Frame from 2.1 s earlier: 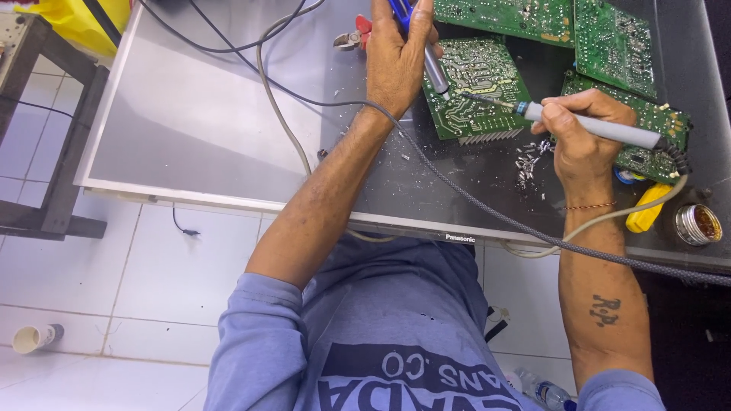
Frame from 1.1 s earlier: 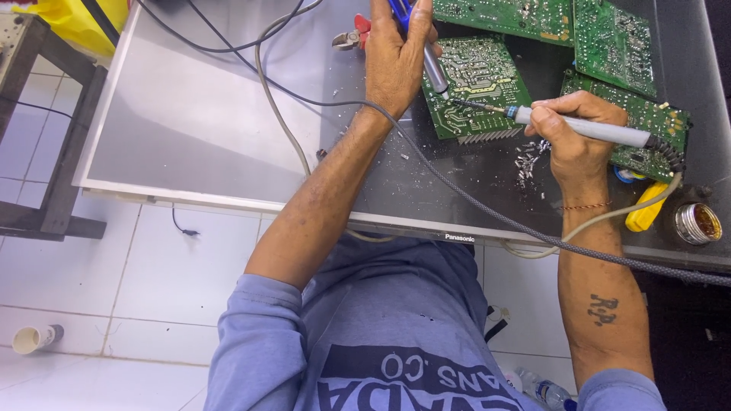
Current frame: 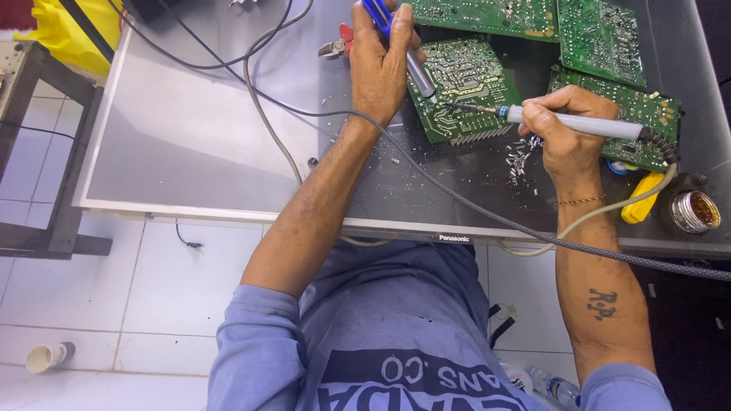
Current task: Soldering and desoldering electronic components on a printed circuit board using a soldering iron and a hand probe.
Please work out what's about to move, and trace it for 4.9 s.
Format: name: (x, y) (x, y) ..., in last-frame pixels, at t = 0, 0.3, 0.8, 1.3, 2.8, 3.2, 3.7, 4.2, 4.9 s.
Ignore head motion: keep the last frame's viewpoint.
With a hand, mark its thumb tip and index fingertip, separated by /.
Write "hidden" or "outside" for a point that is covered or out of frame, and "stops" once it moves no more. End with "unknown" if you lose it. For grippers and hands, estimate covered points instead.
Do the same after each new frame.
blue and silver desoldering pump: (401, 48) (401, 47) (402, 46) (403, 57) (419, 60) (413, 61) (398, 52) (377, 69) (430, 60)
left hand: (404, 11)/(397, 11) (404, 11)/(397, 8) (404, 11)/(398, 9) (403, 21)/(409, 42) (415, 45)/(420, 45) (399, 31)/(410, 53) (390, 21)/(401, 39) (336, 88)/(343, 100) (308, 117)/(312, 128)

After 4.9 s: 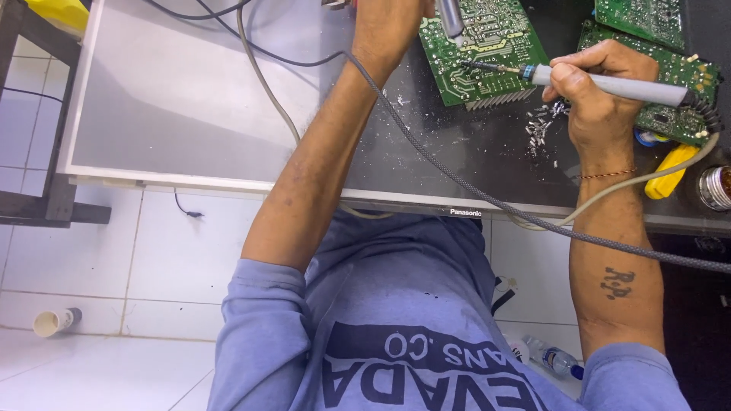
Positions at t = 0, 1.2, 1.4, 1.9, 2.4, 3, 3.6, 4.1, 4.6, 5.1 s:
grey soldering iron: (595, 83) (586, 97) (586, 98) (549, 140) (571, 128) (541, 153) (591, 101) (610, 76) (595, 69) (585, 67)
blue and silver desoldering pump: (448, 10) (400, 48) (392, 54) (406, 59) (404, 62) (403, 60) (404, 60) (390, 55) stops
right hand: (556, 68)/(554, 66) (549, 76)/(548, 71) (550, 74)/(549, 71) (516, 108)/(524, 112) (542, 105)/(546, 104) (510, 117)/(518, 122) (557, 78)/(558, 76) (565, 57)/(568, 58) (554, 54)/(555, 58) (547, 54)/(545, 58)

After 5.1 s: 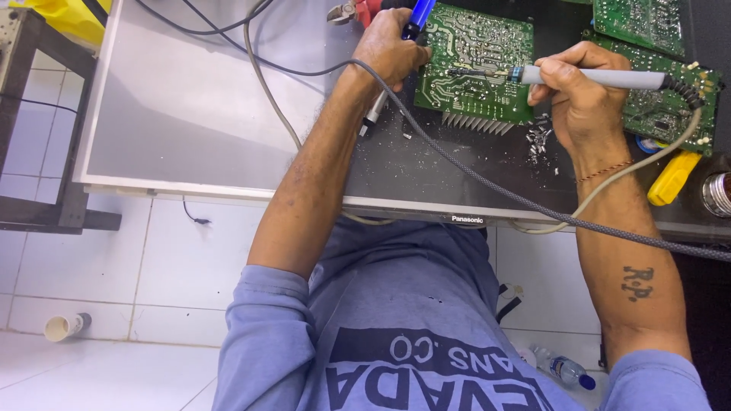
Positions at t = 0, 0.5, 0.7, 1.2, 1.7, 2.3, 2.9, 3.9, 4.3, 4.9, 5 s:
grey soldering iron: (580, 76) (581, 78) (580, 80) (583, 81) (584, 84) (590, 92) (568, 137) (573, 131) stops
blue and silver desoldering pump: (394, 65) (395, 64) (394, 64) (395, 62) (397, 64) (389, 60) (392, 69) (404, 23) (419, 23) (452, 23) (450, 23)
left hand: (430, 50)/(423, 38) (432, 50)/(424, 36) (432, 51)/(424, 40) (428, 59)/(416, 50) (436, 57)/(422, 45) (441, 28)/(420, 34) (432, 70)/(421, 42) outside unknown
right hand: (542, 64)/(541, 67) (541, 64)/(545, 71) (541, 66)/(543, 70) (543, 70)/(542, 71) (545, 74)/(544, 74) (550, 78)/(547, 76) (531, 111)/(533, 115) (542, 107)/(540, 104) stops

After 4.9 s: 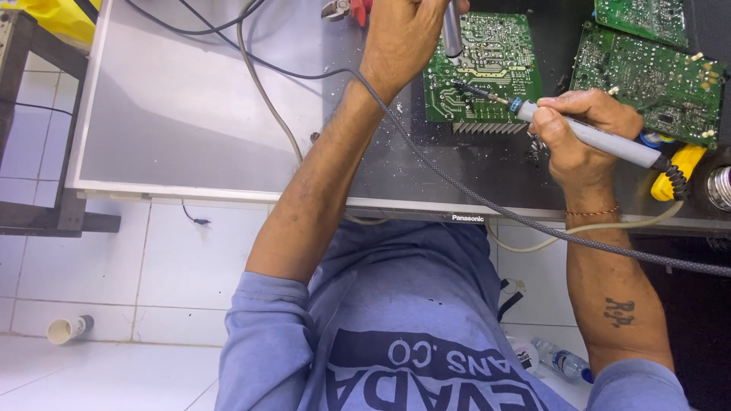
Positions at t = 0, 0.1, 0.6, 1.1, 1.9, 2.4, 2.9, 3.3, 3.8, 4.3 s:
grey soldering iron: (577, 130) (577, 131) (577, 129) (584, 131) (572, 130) (583, 140) (586, 131) (586, 132) (578, 139) (577, 151)
blue and silver desoldering pump: (449, 18) (448, 18) (448, 28) (426, 6) (402, 60) (399, 67) (401, 64) (394, 59) (399, 62) (401, 63)
left hand: outside/(461, 17) outside/(461, 20) outside/(460, 18) outside (428, 48)/(412, 10) (434, 67)/(418, 48) (437, 67)/(420, 48) (441, 40)/(418, 72) (436, 35)/(427, 15) (446, 28)/outside
right hand: (545, 108)/(544, 104) (545, 108)/(544, 103) (542, 106)/(543, 101) (549, 107)/(552, 101) (538, 111)/(541, 105) (544, 120)/(549, 114) (549, 114)/(555, 108) (551, 112)/(553, 107) (549, 117)/(553, 112) (548, 125)/(554, 121)

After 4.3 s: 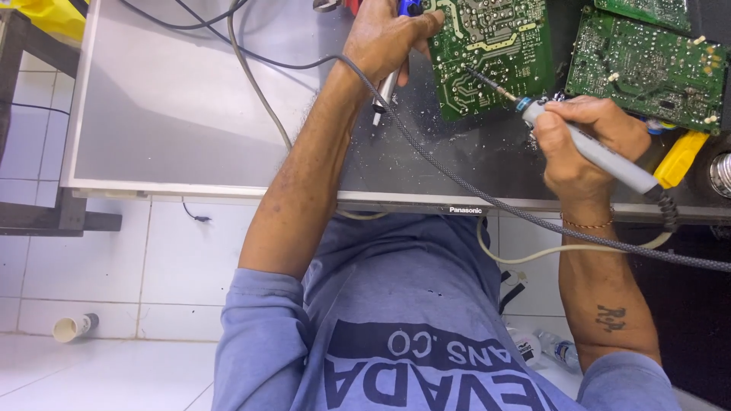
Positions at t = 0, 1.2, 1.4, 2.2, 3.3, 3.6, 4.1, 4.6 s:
grey soldering iron: (577, 139) (599, 126) (618, 112) (623, 102) (603, 36) (621, 13) (598, 28) (598, 33)
green circuit board with finned heatsink: (490, 53) (494, 47) (503, 48) (510, 53) (476, 49) (475, 52) (478, 76) (479, 77)
left hand: (441, 14)/outside (445, 16)/outside (455, 12)/(428, 24) (461, 14)/(450, 8) (438, 29)/(418, 39) (437, 29)/(422, 23) (450, 39)/(432, 32) (442, 47)/(429, 39)
right hand: (546, 113)/(553, 109) (567, 101)/(568, 97) (579, 90)/(580, 89) (583, 81)/(581, 78) (546, 33)/(548, 28) (570, 17)/(567, 18) (547, 32)/(547, 34) (547, 33)/(548, 35)

